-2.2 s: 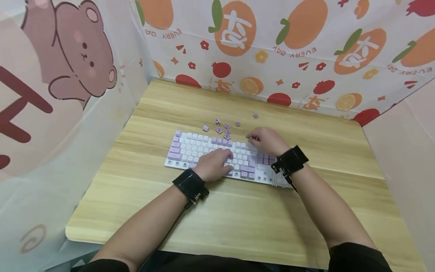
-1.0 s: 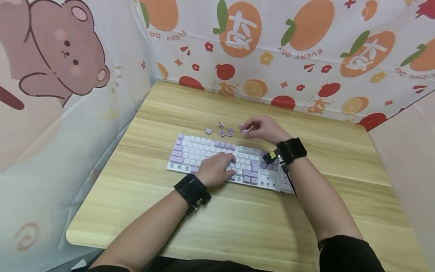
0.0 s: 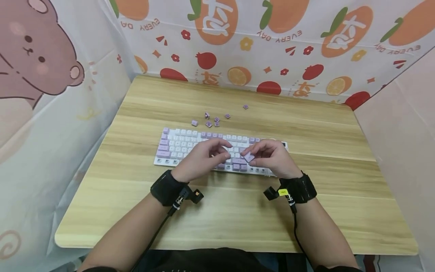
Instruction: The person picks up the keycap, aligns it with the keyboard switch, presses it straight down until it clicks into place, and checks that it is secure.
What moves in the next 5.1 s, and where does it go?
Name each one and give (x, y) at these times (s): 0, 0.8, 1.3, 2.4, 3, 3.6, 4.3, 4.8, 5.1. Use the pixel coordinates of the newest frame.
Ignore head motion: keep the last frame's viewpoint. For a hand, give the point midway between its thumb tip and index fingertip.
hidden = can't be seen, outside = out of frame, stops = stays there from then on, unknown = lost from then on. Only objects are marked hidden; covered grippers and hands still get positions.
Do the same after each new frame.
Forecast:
purple keycap: (249, 157) (236, 156) (236, 157) (165, 162) (172, 161) hidden hidden (170, 162) (170, 162)
left hand: (220, 153) (217, 150) (225, 158) (156, 166) (159, 164) (155, 162) (157, 168) (177, 125) (180, 122)
right hand: (239, 160) (227, 154) (226, 151) (206, 158) (209, 159) (207, 160) (211, 140) (215, 151) (215, 152)

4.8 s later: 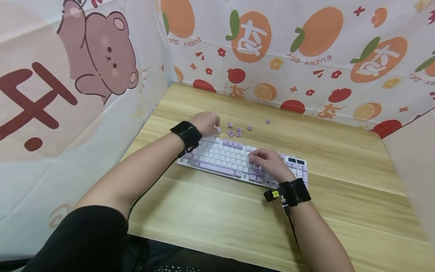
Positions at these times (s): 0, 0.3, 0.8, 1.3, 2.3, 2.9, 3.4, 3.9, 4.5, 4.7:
purple keycap: (218, 131) hidden hidden hidden (208, 160) (183, 158) (182, 159) (182, 159) hidden hidden
left hand: (205, 130) (207, 128) (213, 128) (220, 141) (199, 161) (170, 161) (171, 162) (171, 164) (181, 154) (198, 141)
right hand: (238, 157) (238, 158) (240, 157) (239, 155) (214, 167) (223, 170) (224, 172) (222, 171) (239, 160) (239, 161)

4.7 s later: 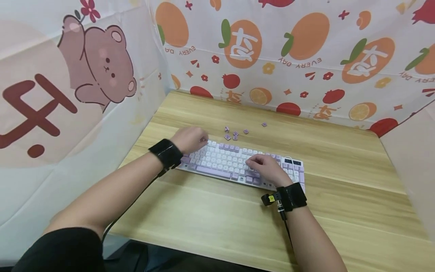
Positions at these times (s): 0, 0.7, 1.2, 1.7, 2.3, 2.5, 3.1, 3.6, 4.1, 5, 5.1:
purple keycap: (228, 137) (233, 137) (236, 138) (235, 153) (232, 163) (230, 165) (225, 163) (211, 157) (182, 163) stops
left hand: (194, 145) (219, 136) (225, 139) (224, 151) (221, 161) (219, 163) (217, 166) (180, 150) (166, 160) (169, 165) (170, 165)
right hand: (235, 163) (233, 167) (233, 167) (237, 159) (220, 166) (218, 166) (215, 166) (198, 157) (171, 165) stops

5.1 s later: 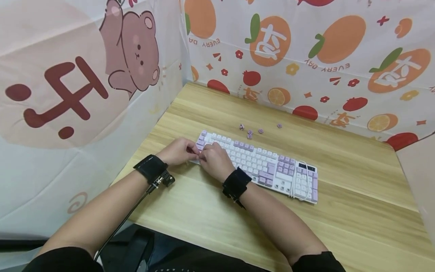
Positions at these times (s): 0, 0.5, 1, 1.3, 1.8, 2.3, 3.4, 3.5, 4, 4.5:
left hand: (186, 158) (186, 158) (185, 158) (186, 158) (185, 158) (185, 154) (185, 156) (186, 156) (185, 159) (188, 148)
right hand: (187, 160) (188, 159) (187, 160) (187, 160) (189, 159) (189, 162) (227, 125) (227, 127) (224, 130) (232, 127)

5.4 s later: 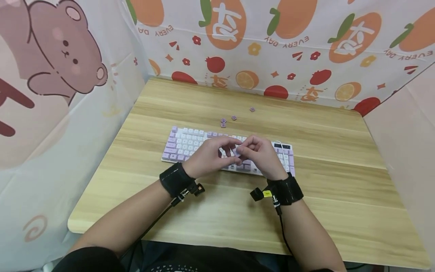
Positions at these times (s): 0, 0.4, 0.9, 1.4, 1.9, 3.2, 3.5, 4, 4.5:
purple keycap: (237, 152) (234, 152) (232, 159) (232, 163) (230, 165) stops
left hand: (229, 152) (223, 156) (220, 161) (218, 163) (218, 166) (218, 163) (217, 163) (218, 167) (216, 171)
right hand: (227, 149) (225, 151) (221, 161) (221, 166) (220, 169) (225, 164) (227, 164) (229, 143) (207, 128)

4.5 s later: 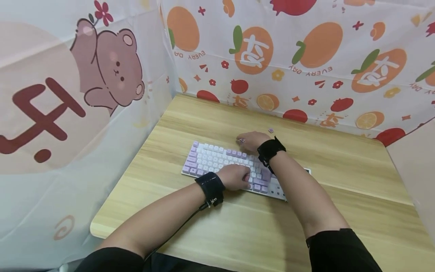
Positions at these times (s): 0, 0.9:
purple keycap: (241, 142) (258, 142)
right hand: (228, 144) (245, 143)

